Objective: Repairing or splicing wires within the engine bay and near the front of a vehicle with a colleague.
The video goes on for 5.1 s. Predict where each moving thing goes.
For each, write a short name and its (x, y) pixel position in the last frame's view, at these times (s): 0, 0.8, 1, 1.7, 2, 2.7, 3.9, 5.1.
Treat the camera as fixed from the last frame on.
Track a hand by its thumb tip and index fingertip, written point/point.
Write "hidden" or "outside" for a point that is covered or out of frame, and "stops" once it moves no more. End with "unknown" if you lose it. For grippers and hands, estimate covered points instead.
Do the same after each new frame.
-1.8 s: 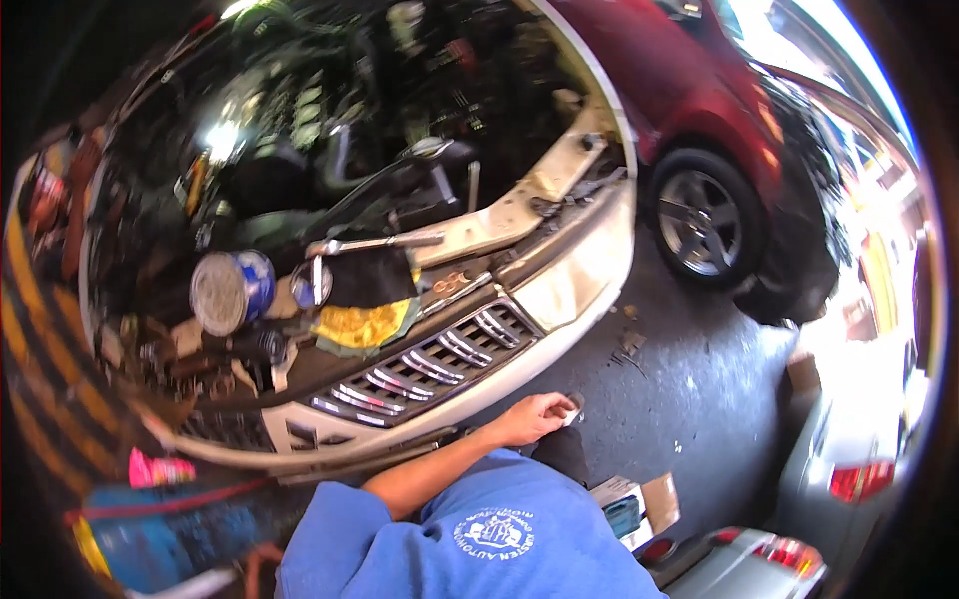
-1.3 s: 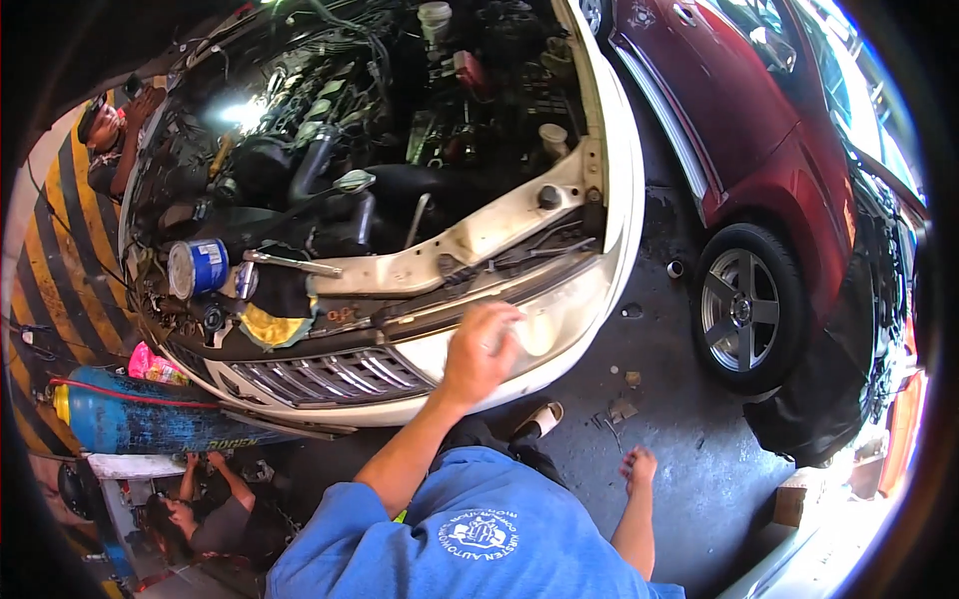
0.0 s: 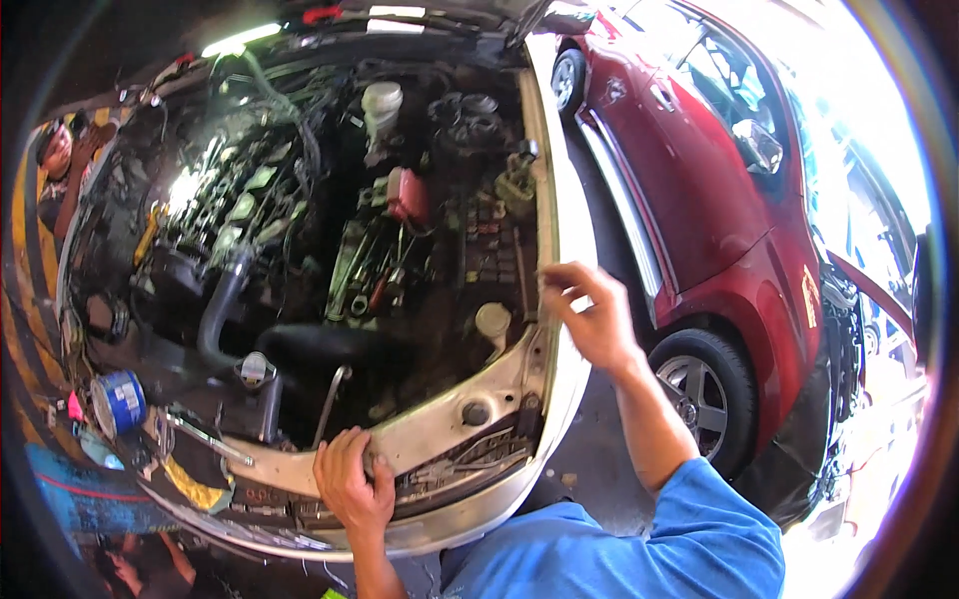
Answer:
dirty beige rag: (514, 184) (514, 199) (514, 202) (511, 176) (508, 187) (515, 185) (508, 166) (508, 166)
left hand: (380, 458)/(364, 438) (322, 452)/(313, 439) (322, 454)/(311, 440) (326, 465)/(316, 448) (325, 470)/(315, 451) (320, 477)/(310, 460) (320, 461)/(308, 449) (327, 473)/(322, 457)
right hand: (550, 296)/(545, 276) (521, 195)/(521, 191) (513, 181)/(512, 179) (505, 139)/(515, 142) (511, 174)/(506, 154) (509, 169)/(502, 164) (499, 229)/(496, 229) (458, 276)/(449, 264)

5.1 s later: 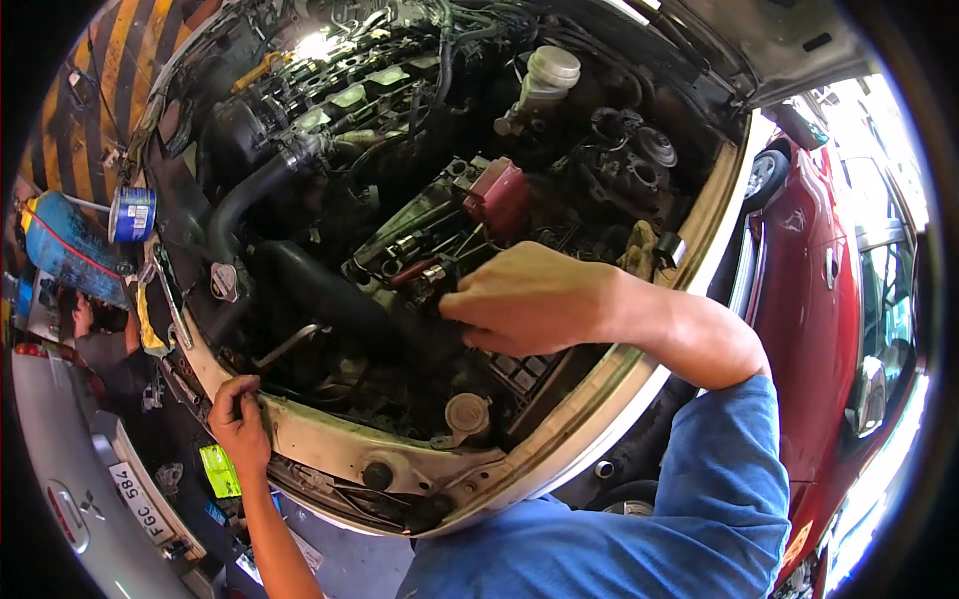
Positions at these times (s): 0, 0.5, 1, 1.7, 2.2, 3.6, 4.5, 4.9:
right hand: (480, 334)/(482, 312) (498, 315)/(482, 283) (500, 323)/(484, 289) (488, 320)/(477, 291) (608, 474)/(564, 321) (524, 445)/(536, 378) (489, 460)/(473, 394) (476, 377)/(441, 324)

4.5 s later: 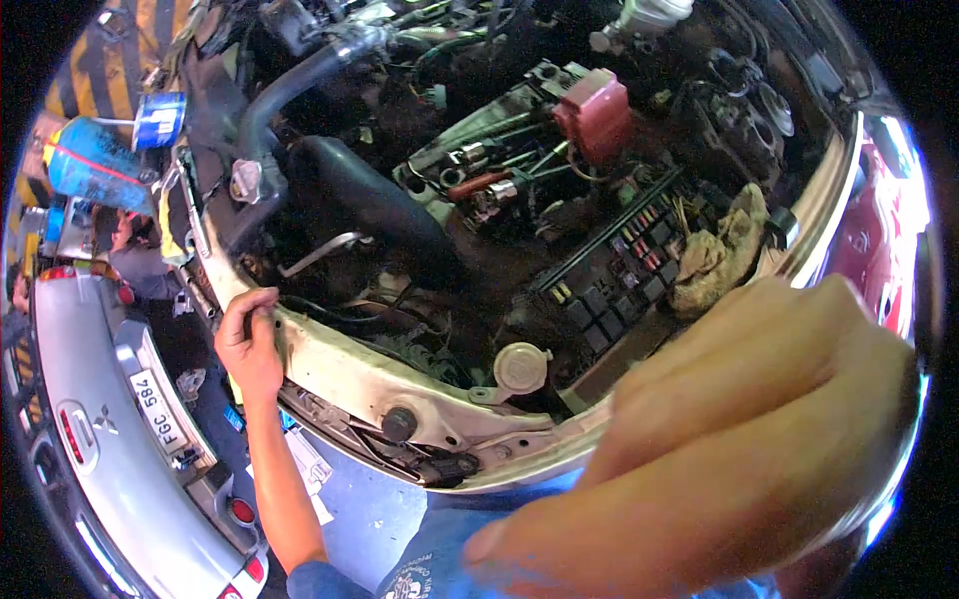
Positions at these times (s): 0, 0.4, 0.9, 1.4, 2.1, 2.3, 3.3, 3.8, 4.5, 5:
black taped wire harness: hidden hidden hidden hidden hidden hidden (295, 515) (295, 515) (295, 515) (283, 498)
left hand: (260, 308)/(268, 292) (262, 309)/(270, 292) (269, 309)/(275, 292) (275, 309)/(279, 291) (280, 292)/(283, 281) (282, 287)/(286, 276) (273, 283)/(274, 266) (272, 278)/(276, 261) (321, 448)/(300, 457) (295, 454)/(288, 446)
right hand: (558, 467)/(567, 381) (549, 332)/(516, 253) (560, 359)/(511, 281) (558, 359)/(509, 285) (559, 357)/(502, 286) (541, 351)/(498, 285) (564, 310)/(524, 256) (536, 313)/(496, 255) (637, 333)/(608, 252) (476, 533)/(438, 497)

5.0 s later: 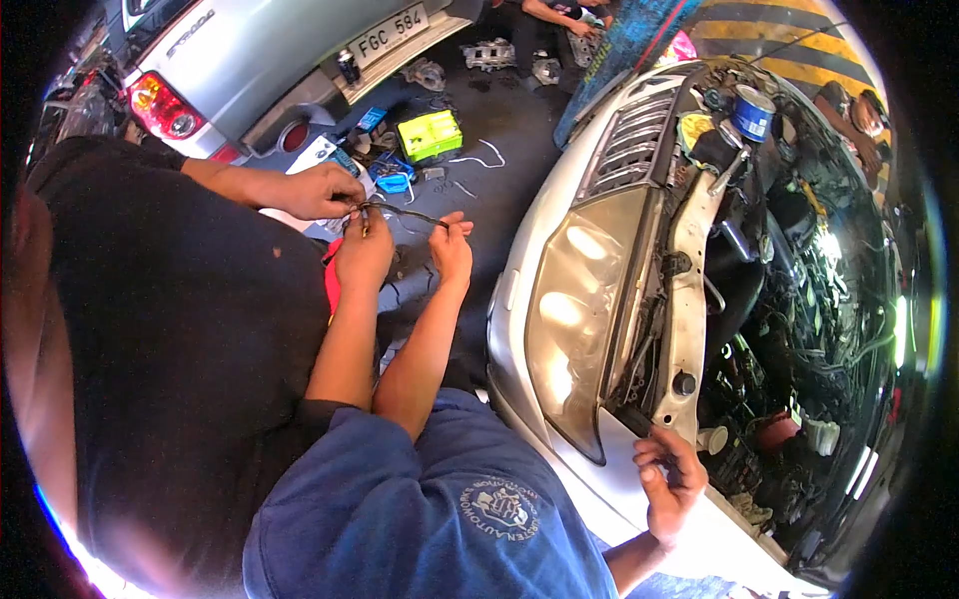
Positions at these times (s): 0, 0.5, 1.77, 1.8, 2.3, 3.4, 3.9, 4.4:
black taped wire harness: (423, 217) (485, 187) (377, 230) (371, 229) (342, 226) (368, 290) (329, 319) (338, 329)
left hand: (457, 225)/(458, 215) (450, 162)/(469, 143) (395, 266)/(403, 250) (391, 264)/(397, 249) (368, 266)/(378, 260) (363, 331)/(356, 323) (356, 339)/(348, 330) (365, 348)/(357, 344)
right hand: (636, 470)/(657, 430) (561, 368)/(575, 324) (453, 204)/(441, 211) (447, 203)/(435, 211) (389, 233)/(387, 236) (396, 260)/(382, 266) (357, 316)/(355, 305) (363, 325)/(362, 320)

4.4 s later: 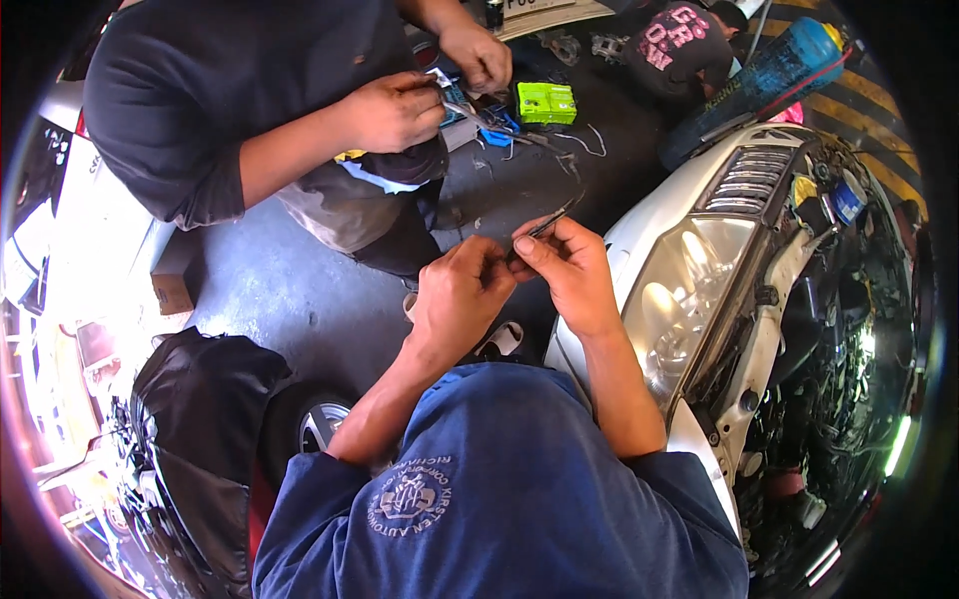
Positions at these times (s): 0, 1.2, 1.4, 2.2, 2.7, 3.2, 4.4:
black taped wire harness: (542, 228) (500, 242) (510, 222) (527, 257) (504, 245) (539, 255) (548, 273)
left hand: (501, 268)/(493, 261) (484, 196)/(515, 193) (485, 188)/(526, 185) (512, 267)/(536, 265) (485, 231)/(502, 226) (526, 286)/(531, 265) (521, 291)/(534, 294)
right hand: (520, 241)/(517, 237) (526, 295)/(501, 281) (514, 319)/(500, 316) (562, 231)/(545, 227) (528, 299)/(531, 276) (552, 272)/(536, 274) (529, 292)/(522, 274)

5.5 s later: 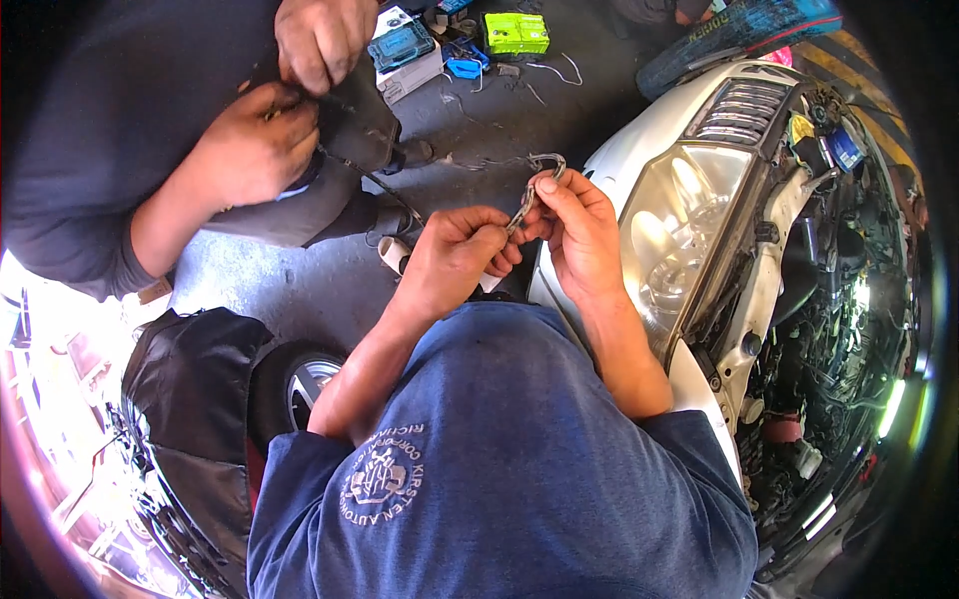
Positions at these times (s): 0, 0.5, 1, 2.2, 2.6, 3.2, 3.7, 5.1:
black taped wire harness: (527, 198) (521, 196) (511, 190) (518, 201) (487, 187) (496, 199) (504, 200) (512, 201)
left hand: (501, 226)/(519, 239) (510, 223)/(517, 235) (511, 215)/(498, 210) (502, 213)/(505, 204) (490, 214)/(496, 213) (493, 213)/(499, 220) (496, 209)/(505, 219) (498, 207)/(503, 209)
right hand: (546, 179)/(535, 187) (522, 214)/(512, 206) (520, 218)/(515, 198) (525, 222)/(512, 203) (509, 236)/(499, 196) (511, 232)/(505, 198) (528, 224)/(532, 201) (534, 210)/(521, 207)

